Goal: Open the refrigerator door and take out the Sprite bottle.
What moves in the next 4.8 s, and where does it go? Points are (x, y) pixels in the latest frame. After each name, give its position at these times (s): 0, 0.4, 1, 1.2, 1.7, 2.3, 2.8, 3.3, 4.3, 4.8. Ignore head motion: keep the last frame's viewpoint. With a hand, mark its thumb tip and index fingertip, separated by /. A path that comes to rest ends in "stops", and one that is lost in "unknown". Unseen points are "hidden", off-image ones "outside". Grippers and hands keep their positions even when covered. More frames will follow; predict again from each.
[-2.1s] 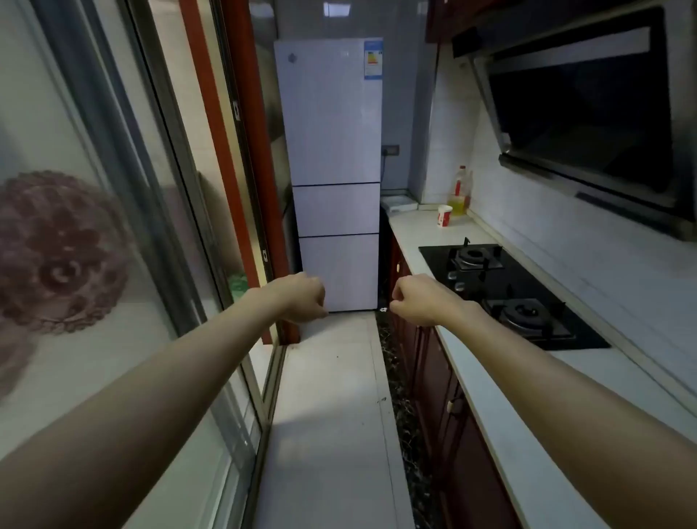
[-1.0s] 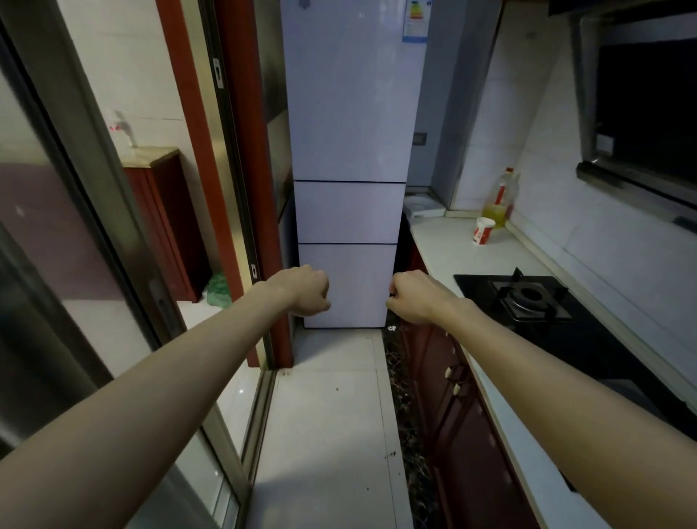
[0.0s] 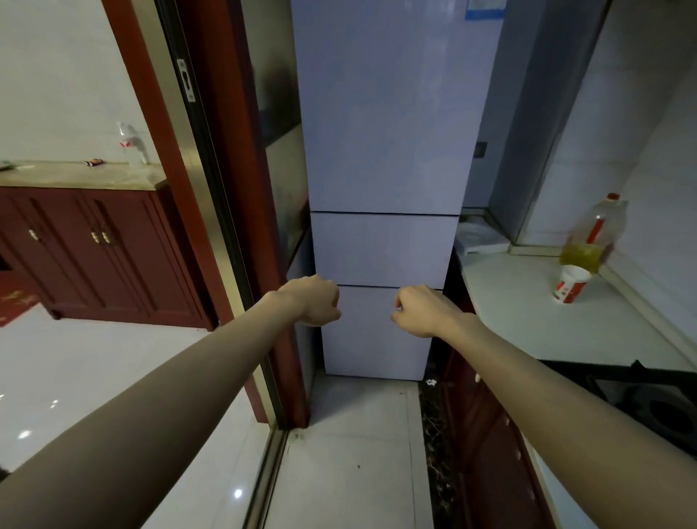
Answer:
white upper refrigerator door: (391, 98) (391, 98) (391, 98) (391, 98) (391, 98) (358, 106) (361, 116) (379, 125) (442, 133) (503, 134)
left hand: (338, 308)/(321, 314) (320, 252)/(306, 256) (311, 219)/(302, 222) (312, 209)/(304, 211) (312, 197)/(309, 200) (313, 189)/(314, 179) (303, 198)/(309, 196) (308, 220)/(316, 216) (378, 252)/(389, 255) (393, 233)/(399, 238)
right hand: (399, 311)/(411, 319) (366, 252)/(374, 255) (344, 213)/(350, 217) (340, 200)/(343, 196) (299, 154)/(297, 151) (306, 158)/(309, 153) (301, 168)/(303, 164) (314, 184)/(319, 184) (423, 221)/(430, 221) (459, 229)/(463, 230)

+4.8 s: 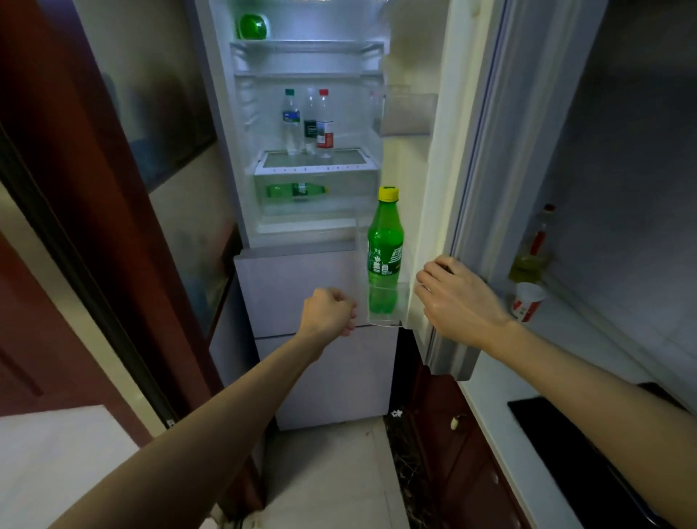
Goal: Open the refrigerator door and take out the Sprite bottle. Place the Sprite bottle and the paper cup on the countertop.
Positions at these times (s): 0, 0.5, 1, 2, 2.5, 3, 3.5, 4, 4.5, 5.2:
white upper refrigerator door: (463, 164) (461, 158) (464, 156) (428, 166) (320, 150) (288, 125) (280, 119) (285, 125) (291, 128) (340, 165)
green Sprite bottle: (384, 253) (391, 250) (390, 240) (309, 272) (250, 275) (195, 266) (215, 244) (240, 224) (241, 223) (357, 232)
yellow bottle cap: (388, 194) (398, 194) (391, 188) (313, 216) (241, 214) (181, 208) (200, 199) (226, 188) (231, 189) (360, 194)
left hand: (345, 304)/(354, 309) (404, 268)/(389, 234) (413, 253)/(392, 231) (332, 284)/(313, 257) (278, 279)/(250, 264) (224, 266)/(197, 257) (239, 245)/(220, 242) (257, 233)/(237, 226) (258, 229)/(237, 224) (373, 241)/(359, 229)
right hand: (432, 294)/(434, 292) (407, 308)/(411, 294) (414, 296)/(415, 297) (364, 308)/(365, 299) (291, 246)/(299, 237) (236, 218)/(222, 200) (247, 192)/(221, 175) (247, 182)/(229, 167) (253, 183)/(232, 166) (397, 235)/(395, 228)

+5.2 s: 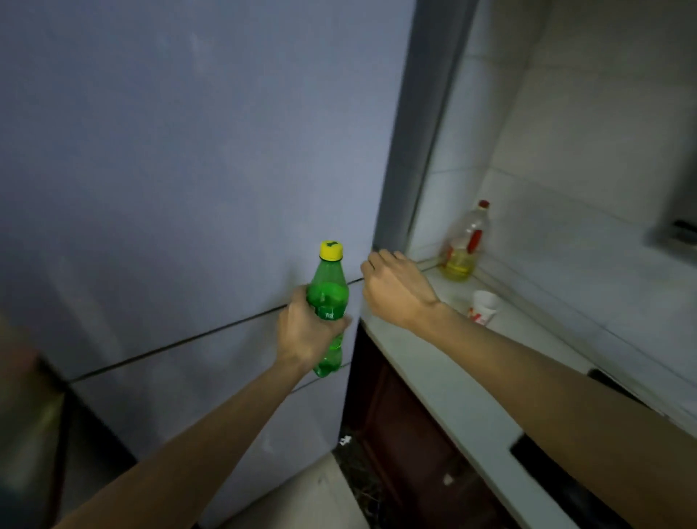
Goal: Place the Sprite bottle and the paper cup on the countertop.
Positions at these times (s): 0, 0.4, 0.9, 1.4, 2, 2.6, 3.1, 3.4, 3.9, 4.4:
green Sprite bottle: (328, 309) (437, 302) (467, 294) (462, 287) (489, 283) (644, 376) outside outside hidden hidden
yellow bottle cap: (331, 251) (446, 259) (476, 264) (473, 267) (506, 265) (692, 357) outside outside hidden hidden
white and red paper cup: (482, 309) (482, 309) (482, 309) (480, 304) (508, 300) (689, 423) outside hidden hidden hidden
left hand: (353, 317)/(320, 293) (456, 311)/(431, 285) (482, 303)/(464, 284) (472, 295)/(461, 279) (496, 294)/(489, 276) (657, 398)/(647, 365) outside outside unknown
right hand: (383, 296)/(381, 287) (490, 292)/(492, 286) (509, 309)/(514, 299) (475, 308)/(499, 286) (497, 301)/(527, 285) (670, 413)/outside outside unknown

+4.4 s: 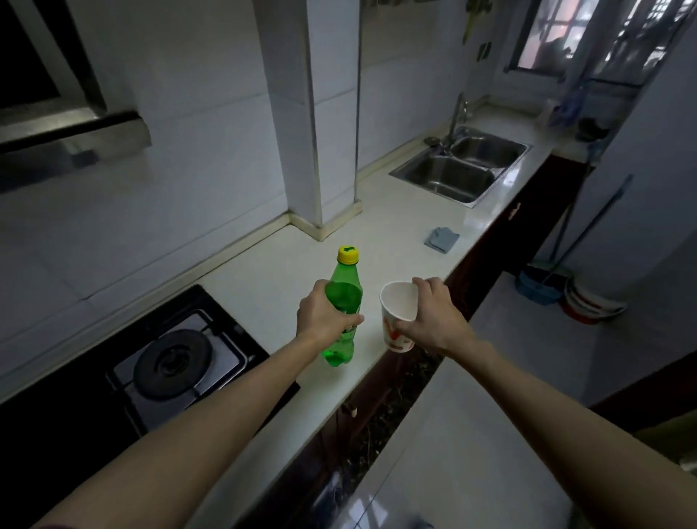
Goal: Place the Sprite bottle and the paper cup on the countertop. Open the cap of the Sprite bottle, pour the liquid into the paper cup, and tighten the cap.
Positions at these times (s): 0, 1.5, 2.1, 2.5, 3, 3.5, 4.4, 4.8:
green Sprite bottle: (342, 307) (319, 239) (338, 235) (335, 216) (336, 213) (352, 199) (362, 194) (359, 199)
yellow bottle cap: (347, 255) (303, 212) (319, 205) (330, 165) hidden hidden hidden hidden
white and red paper cup: (400, 314) (356, 247) (363, 248) stops
left hand: (365, 317)/(336, 289) (336, 237)/(305, 236) (356, 231)/(327, 230) (351, 211)/(320, 201) (353, 217)/(328, 193) (368, 204)/(349, 179) (381, 195)/(360, 172) (379, 197)/(353, 175)
right hand: (391, 317)/(416, 277) (359, 256)/(350, 229) (349, 220)/(345, 219) (324, 149)/(346, 173) (339, 157)/(357, 171) (356, 140)/(374, 157) (357, 135)/(378, 144) (351, 136)/(366, 145)

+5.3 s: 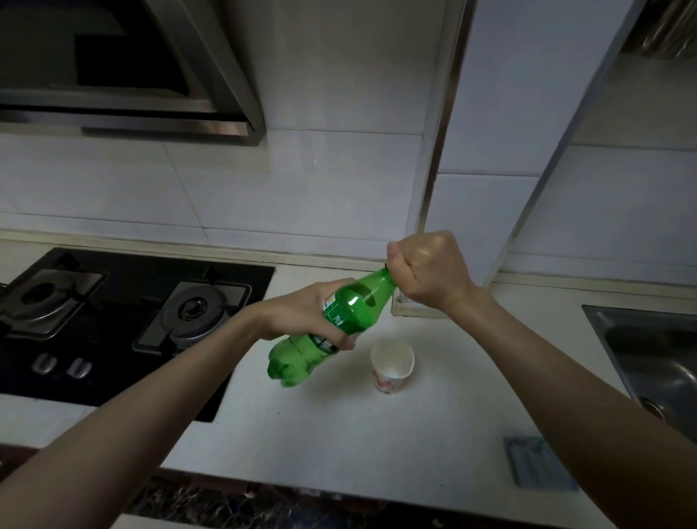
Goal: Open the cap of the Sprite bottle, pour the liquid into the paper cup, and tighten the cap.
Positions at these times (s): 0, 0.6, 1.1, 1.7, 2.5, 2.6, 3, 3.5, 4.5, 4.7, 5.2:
green Sprite bottle: (333, 322) (324, 314) (328, 319) (322, 340) (315, 375) (316, 375) (313, 373) (318, 370) (310, 335) (300, 333) (303, 333)
yellow bottle cap: hidden (384, 258) (392, 260) (413, 283) (429, 344) (431, 344) (436, 347) (432, 341) (381, 293) (367, 283) (370, 289)
left hand: (351, 347)/(370, 305) (344, 337)/(357, 293) (349, 338)/(363, 299) (343, 359)/(352, 323) (332, 392)/(336, 358) (333, 392)/(336, 358) (332, 391)/(335, 357) (337, 385)/(341, 348) (329, 356)/(346, 320) (316, 357)/(342, 318) (324, 355)/(341, 319)
right hand: (392, 239)/(412, 273) (383, 256)/(375, 235) (384, 258)/(386, 261) (407, 291)/(404, 280) (425, 345)/(423, 340) (426, 347)/(425, 340) (431, 351)/(431, 346) (430, 343)/(426, 336) (387, 302)/(372, 286) (368, 289)/(361, 280) (360, 270)/(378, 280)

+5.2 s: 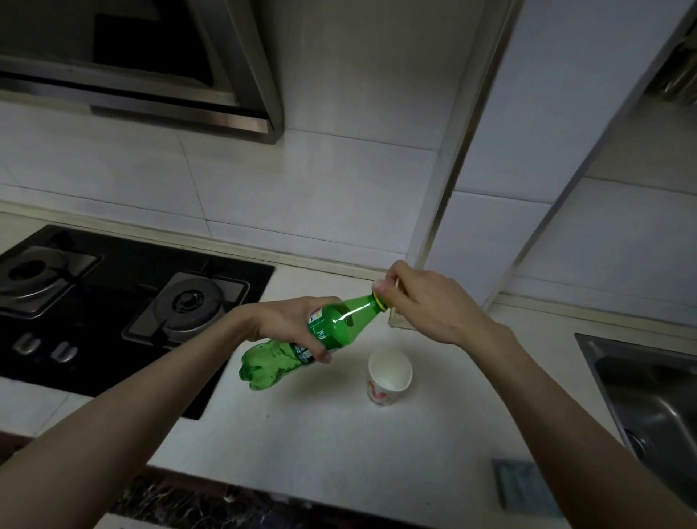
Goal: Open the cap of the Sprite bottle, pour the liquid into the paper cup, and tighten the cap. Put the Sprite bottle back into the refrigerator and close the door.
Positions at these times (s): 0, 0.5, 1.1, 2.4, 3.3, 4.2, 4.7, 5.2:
green Sprite bottle: (309, 337) (316, 326) (331, 328) (327, 328) (315, 319) (189, 392) outside hidden
yellow bottle cap: (382, 299) (390, 280) hidden hidden hidden (178, 300) outside hidden
left hand: (329, 361)/(348, 327) (335, 352)/(355, 315) (351, 355)/(371, 316) (347, 352)/(357, 310) (334, 338)/(332, 288) (236, 386)/(187, 354) outside unknown
right hand: (375, 279)/(390, 291) (378, 274)/(402, 293) (401, 270)/(418, 302) (384, 260)/(406, 296) (371, 256)/(382, 281) (217, 331)/(212, 350) outside unknown

